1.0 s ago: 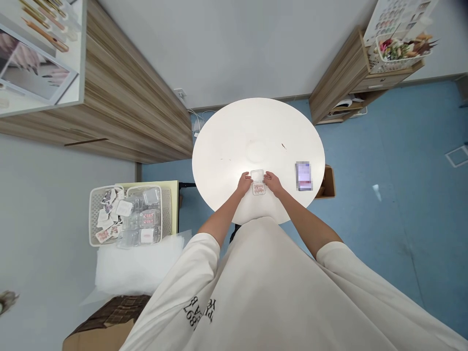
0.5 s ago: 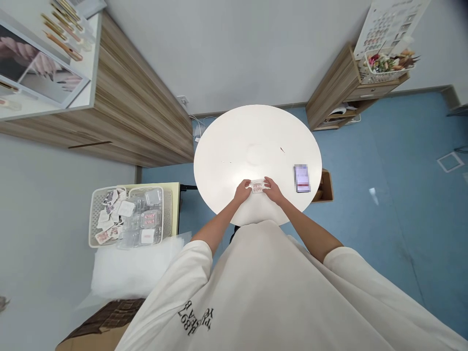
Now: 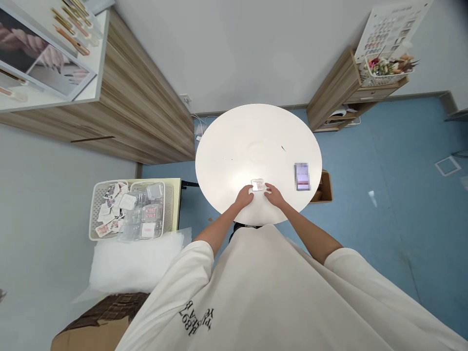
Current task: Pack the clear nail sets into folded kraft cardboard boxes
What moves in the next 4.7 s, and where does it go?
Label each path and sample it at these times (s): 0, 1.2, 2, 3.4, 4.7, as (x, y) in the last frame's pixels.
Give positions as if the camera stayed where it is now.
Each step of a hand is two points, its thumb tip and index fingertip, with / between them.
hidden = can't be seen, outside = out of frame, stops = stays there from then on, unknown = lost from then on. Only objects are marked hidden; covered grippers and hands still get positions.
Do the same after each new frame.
clear plastic nail set case: (258, 185) (246, 185) (225, 184) stops
bubble wrap sheet: hidden hidden hidden (117, 281) (145, 271)
left hand: (250, 194)/(253, 187) (242, 205)/(246, 193) (218, 206)/(222, 193) (160, 281)/(161, 270) (109, 291)/(121, 282)
right hand: (266, 193)/(265, 183) (253, 205)/(249, 191) (232, 204)/(230, 192) (191, 261)/(187, 251) (142, 265)/(149, 249)

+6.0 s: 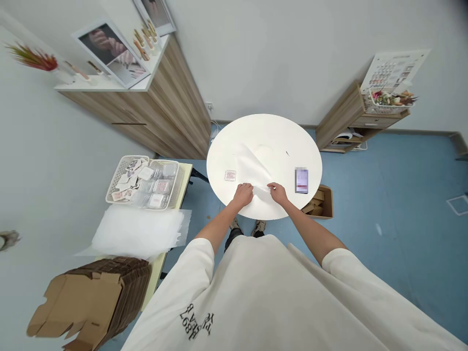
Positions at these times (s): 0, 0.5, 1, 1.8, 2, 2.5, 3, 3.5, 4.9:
clear plastic nail set case: (230, 175) (230, 175) (230, 175) (236, 174) (251, 177) (260, 180) (258, 179) (258, 179) (257, 185)
left hand: (252, 192)/(254, 191) (253, 194)/(256, 190) (249, 196)/(254, 189) (232, 178)/(236, 174) (246, 182)/(251, 176) (255, 183)/(260, 179) (248, 189)/(251, 183) (252, 184)/(254, 183) (253, 189)/(256, 184)
right hand: (272, 188)/(267, 187) (274, 189)/(271, 184) (263, 193)/(262, 188) (266, 196)/(264, 191) (267, 197)/(264, 192) (267, 199)/(265, 195) (268, 198)/(265, 196) (267, 187)/(267, 186) (261, 190)/(258, 183)

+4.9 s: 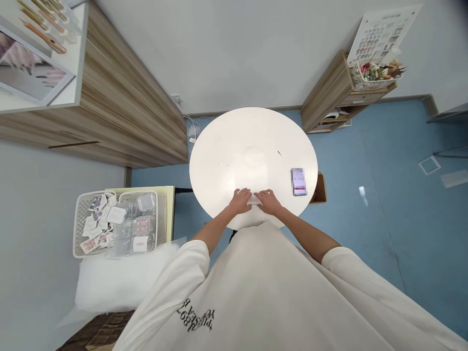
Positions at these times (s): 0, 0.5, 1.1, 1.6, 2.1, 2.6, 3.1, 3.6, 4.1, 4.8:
bubble wrap sheet: (253, 179) (252, 173) (254, 175) (254, 177) (250, 177) (249, 179) (244, 181) (245, 180) (249, 178) (250, 180)
left hand: (250, 205)/(252, 197) (249, 188)/(251, 185) (250, 189)/(251, 180) (251, 197)/(250, 185) (251, 198)/(258, 188) (247, 196)/(254, 187) (237, 196)/(233, 192) (243, 194)/(240, 191) (249, 193)/(251, 189) (246, 199)/(252, 187)
right hand: (259, 204)/(254, 196) (259, 187)/(256, 186) (263, 183)/(263, 177) (265, 192)/(269, 189) (264, 193)/(265, 193) (257, 196)/(255, 189) (253, 195)/(250, 187) (252, 195)/(251, 187) (256, 196)/(253, 187) (259, 200)/(252, 192)

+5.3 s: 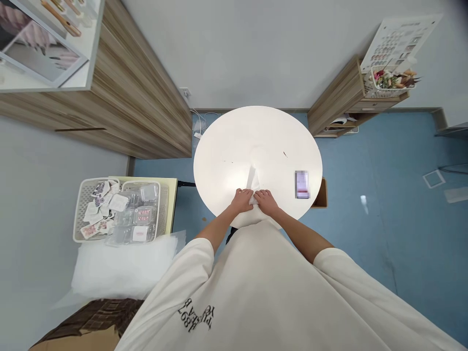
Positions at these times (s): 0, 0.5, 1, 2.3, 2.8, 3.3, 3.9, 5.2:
bubble wrap sheet: (253, 184) (251, 181) (250, 182) (251, 184) (251, 183) (231, 180) (216, 179) (217, 178)
left hand: (251, 205)/(254, 195) (249, 191)/(248, 185) (247, 197)/(249, 184) (247, 200)/(249, 185) (246, 203)/(252, 188) (229, 200)/(234, 184) (215, 197)/(218, 183) (187, 311)/(178, 298)
right hand: (260, 203)/(254, 198) (256, 188)/(254, 187) (257, 185)/(255, 179) (256, 190)/(254, 181) (257, 188)/(258, 182) (239, 191)/(236, 182) (231, 195)/(232, 187) (201, 281)/(196, 273)

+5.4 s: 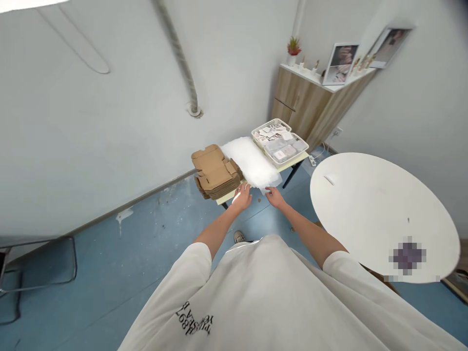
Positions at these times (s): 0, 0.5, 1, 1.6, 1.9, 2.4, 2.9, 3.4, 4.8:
kraft cardboard box blank: (213, 166) (215, 166) (215, 166) (210, 158) (239, 148) (338, 174) (366, 209) (366, 199) (366, 201)
left hand: (250, 195)/(250, 186) (216, 188)/(212, 184) (209, 188)/(215, 184) (209, 172)/(215, 162) (241, 164)/(244, 148) (332, 193)/(348, 180) (354, 220)/(369, 217) (348, 204)/(360, 206) (352, 206)/(354, 207)
right hand: (267, 193)/(265, 189) (229, 185)/(226, 181) (224, 181)/(220, 179) (225, 162)/(219, 157) (255, 150)/(248, 143) (356, 185)/(349, 175) (381, 230)/(373, 222) (368, 217)/(363, 214) (382, 211)/(381, 211)

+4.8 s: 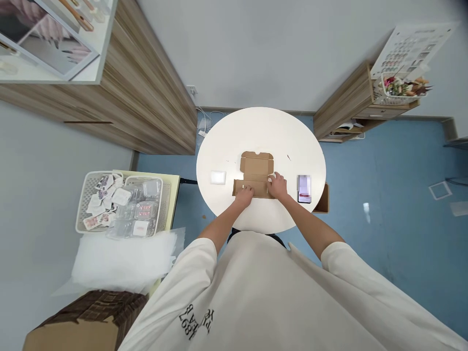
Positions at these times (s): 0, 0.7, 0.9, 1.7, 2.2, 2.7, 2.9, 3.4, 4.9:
left hand: (249, 197)/(253, 192) (248, 197)/(253, 189) (249, 197)/(253, 192) (236, 195)/(231, 187) (240, 195)/(236, 191) (247, 193)/(244, 191) (246, 192)/(244, 190) (245, 193)/(244, 194) (245, 200)/(251, 184)
right hand: (269, 182)/(269, 177) (270, 177)/(270, 173) (259, 192)/(261, 179) (260, 197)/(261, 179) (259, 197)/(261, 178) (260, 198)/(262, 179) (259, 198)/(262, 180) (259, 198)/(261, 180) (273, 200)/(277, 190)

